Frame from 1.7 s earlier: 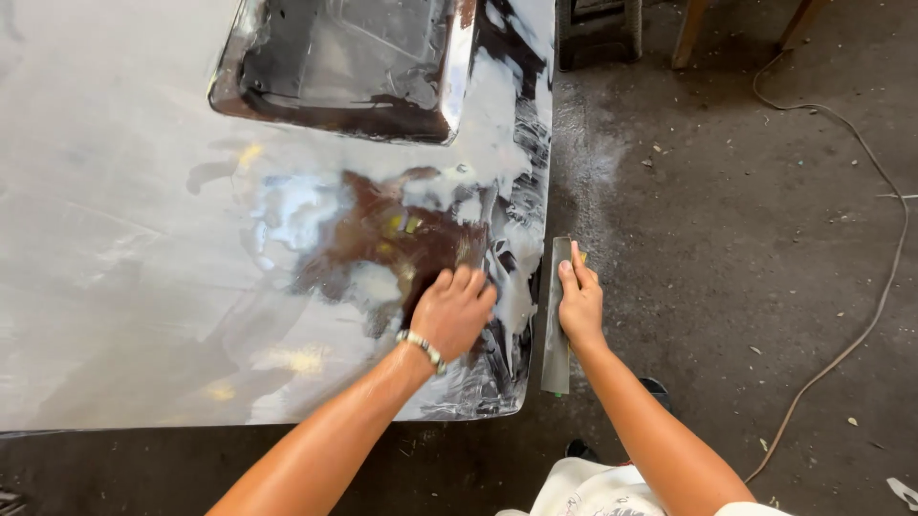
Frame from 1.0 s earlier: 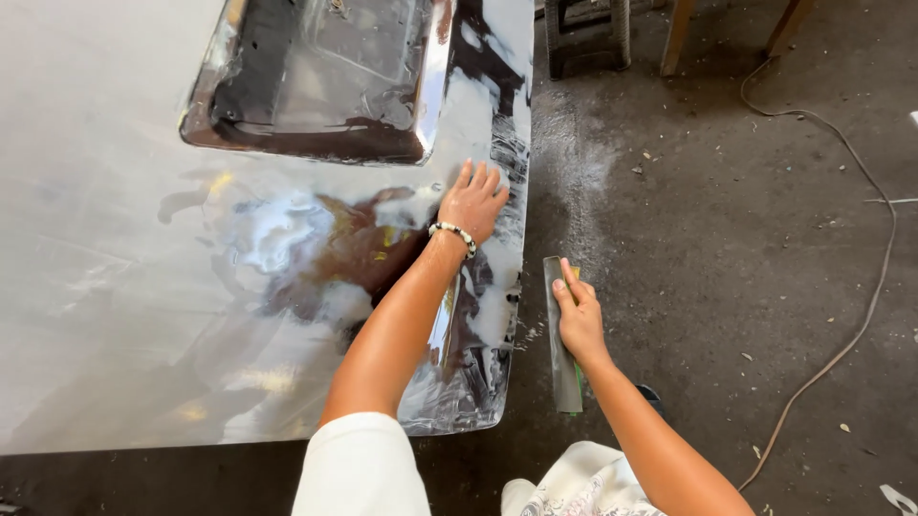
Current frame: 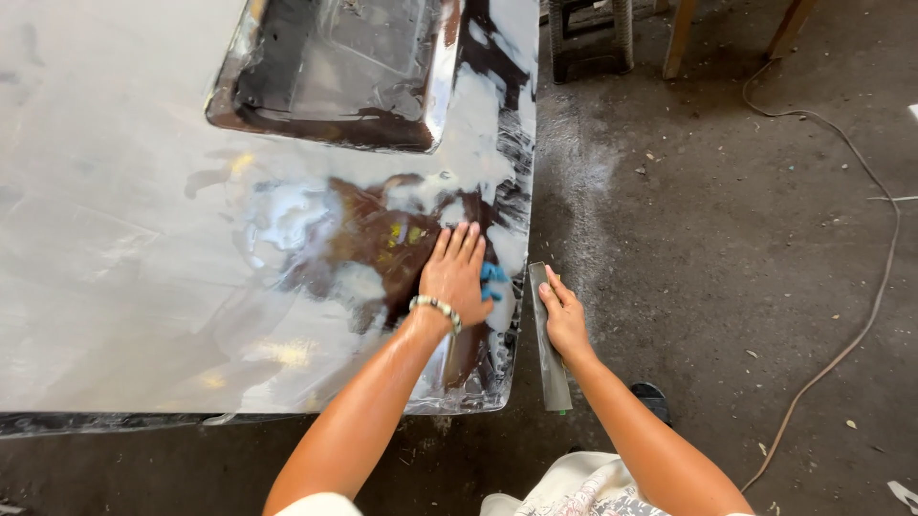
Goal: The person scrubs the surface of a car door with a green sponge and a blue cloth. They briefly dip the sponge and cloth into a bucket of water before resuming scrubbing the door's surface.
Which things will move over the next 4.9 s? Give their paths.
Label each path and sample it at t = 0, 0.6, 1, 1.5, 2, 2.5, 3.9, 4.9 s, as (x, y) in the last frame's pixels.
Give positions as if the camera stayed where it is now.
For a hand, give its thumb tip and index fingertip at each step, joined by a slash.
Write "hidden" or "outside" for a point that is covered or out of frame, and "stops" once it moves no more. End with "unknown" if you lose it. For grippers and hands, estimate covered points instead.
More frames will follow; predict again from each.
green sanding sponge with gray sandpaper: (549, 338) (556, 342) (555, 348) (543, 347) (543, 347) (545, 344) (525, 288) (522, 265)
blue cloth: (492, 281) (498, 311) (512, 275) (509, 314) (505, 318) (503, 323) (487, 340) (494, 336)
left hand: (489, 299)/(479, 237) (489, 335)/(484, 275) (505, 285)/(494, 227) (500, 325)/(495, 270) (487, 335)/(490, 285) (484, 332)/(486, 277) (462, 339)/(481, 290) (472, 332)/(489, 286)
right hand: (542, 286)/(545, 266) (552, 290)/(555, 271) (546, 296)/(549, 277) (536, 293)/(540, 273) (537, 294)/(541, 274) (535, 295)/(539, 272) (506, 232)/(514, 210) (504, 211)/(513, 189)

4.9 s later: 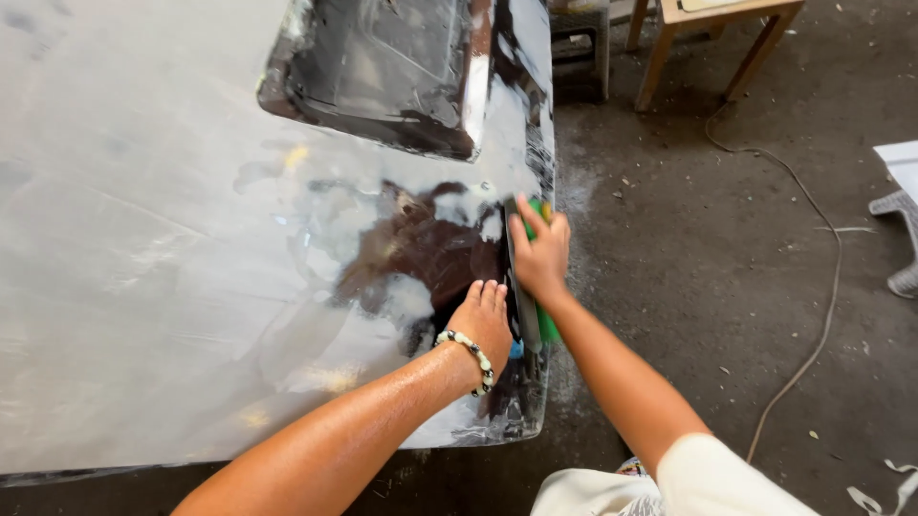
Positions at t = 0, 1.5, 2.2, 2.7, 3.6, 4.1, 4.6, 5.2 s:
green sanding sponge with gray sandpaper: (534, 275) (530, 287) (543, 272) (539, 280) (537, 325) (547, 349) (551, 364) (559, 341)
blue cloth: (515, 350) (510, 363) (519, 333) (519, 312) (515, 338) (517, 322) (519, 327) (523, 318)
left hand: (492, 348)/(505, 299) (489, 353)/(501, 300) (503, 347)/(506, 282) (504, 338)/(502, 266) (488, 331)/(497, 266) (490, 328)/(505, 270) (499, 337)/(511, 274) (507, 336)/(512, 272)
right hand: (513, 221)/(520, 199) (503, 239)/(510, 215) (524, 200)/(530, 181) (515, 232)/(521, 209) (514, 277)/(524, 249) (529, 293)/(537, 267) (533, 315)/(544, 289) (544, 292)/(552, 269)

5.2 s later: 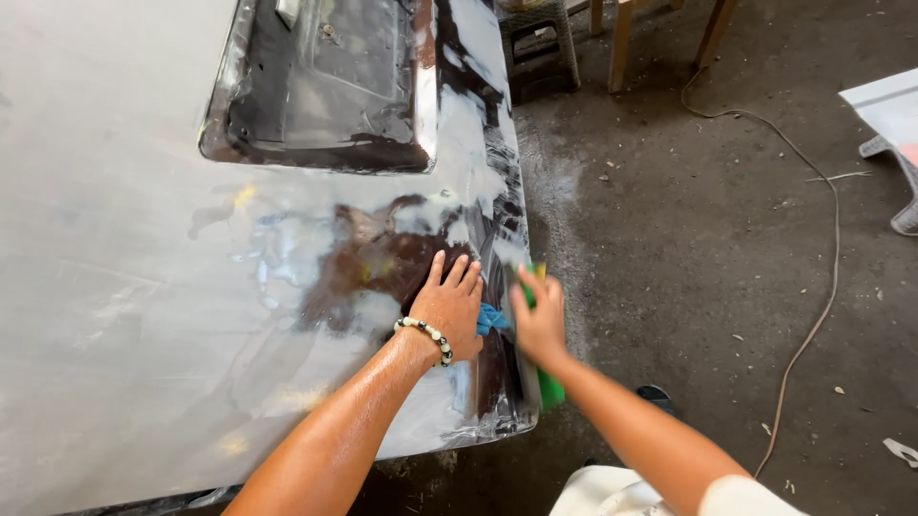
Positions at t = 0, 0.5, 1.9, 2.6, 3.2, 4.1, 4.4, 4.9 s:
green sanding sponge with gray sandpaper: (535, 338) (531, 272) (517, 213) (513, 246) (501, 228) (495, 222) (505, 196) (501, 221)
blue cloth: (491, 320) (493, 322) (499, 312) (498, 310) (498, 309) stops
left hand: (476, 339)/(476, 275) (479, 342)/(482, 284) (490, 329)/(484, 270) (488, 325)/(483, 267) (489, 324)/(484, 264) (484, 317)/(481, 261) (485, 318)/(479, 259) (488, 314)/(482, 245)
right hand: (515, 291)/(522, 268) (511, 226)/(519, 208) (498, 167)/(518, 162) (510, 269)/(519, 231) (500, 255)/(504, 220) (488, 245)/(497, 210) (495, 211)/(507, 183) (492, 243)/(501, 210)

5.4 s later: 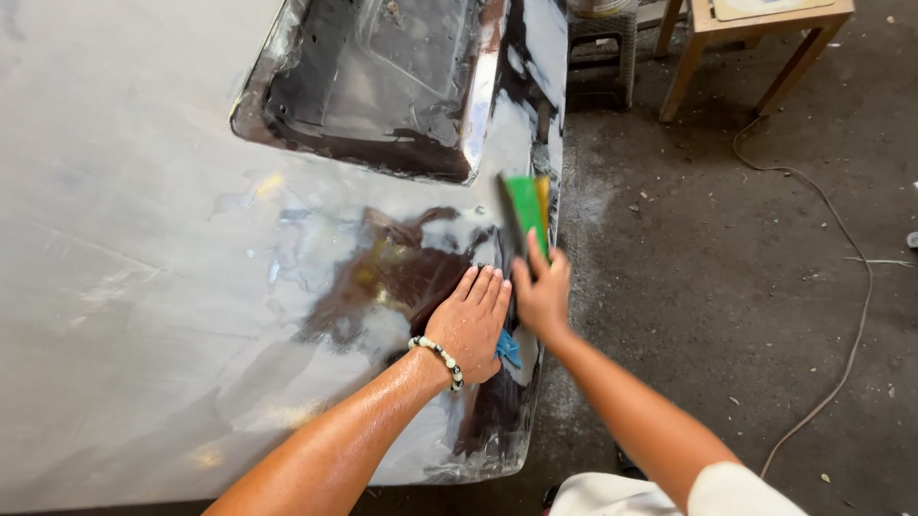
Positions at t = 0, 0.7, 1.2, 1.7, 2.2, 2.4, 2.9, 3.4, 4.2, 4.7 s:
green sanding sponge with gray sandpaper: (526, 241) (521, 256) (521, 263) (524, 263) (555, 243) (556, 253) (546, 289) (540, 322) (532, 350) (528, 349)
left hand: (495, 354)/(502, 281) (489, 357)/(502, 282) (491, 351)/(500, 278) (493, 352)/(504, 275) (492, 354)/(505, 278) (493, 356)/(506, 278) (497, 352)/(508, 278) (501, 348)/(509, 272) (490, 349)/(501, 336) (491, 338)/(488, 334)
right hand: (517, 264)/(534, 232) (509, 282)/(524, 247) (509, 278)/(526, 246) (515, 286)/(531, 252) (540, 256)/(559, 230) (539, 268)/(558, 240) (537, 301)/(555, 275) (526, 334)/(544, 303) (514, 378)/(533, 344) (513, 374)/(536, 339)

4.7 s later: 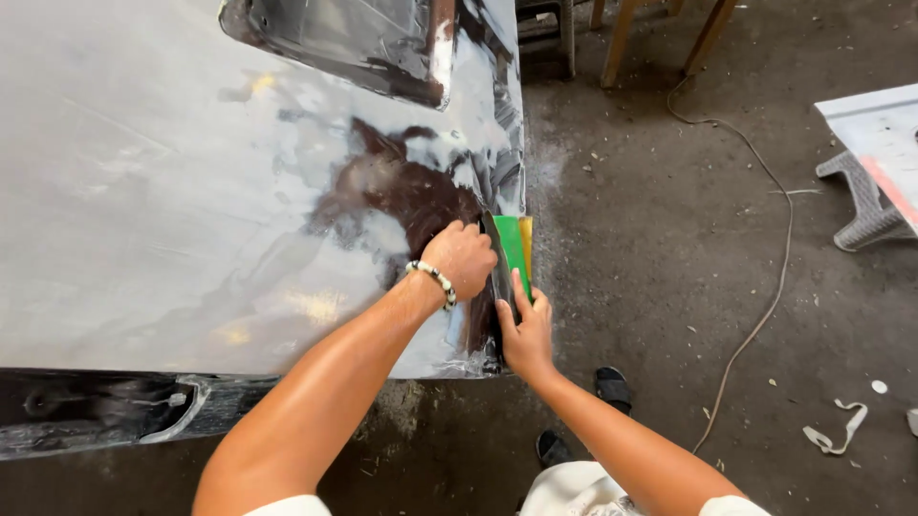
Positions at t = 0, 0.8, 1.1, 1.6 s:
green sanding sponge with gray sandpaper: (511, 281) (507, 252) (528, 208) (510, 238)
right hand: (500, 305)/(517, 271) (494, 281)/(513, 247) (509, 220)/(530, 195) (498, 257)/(519, 225)

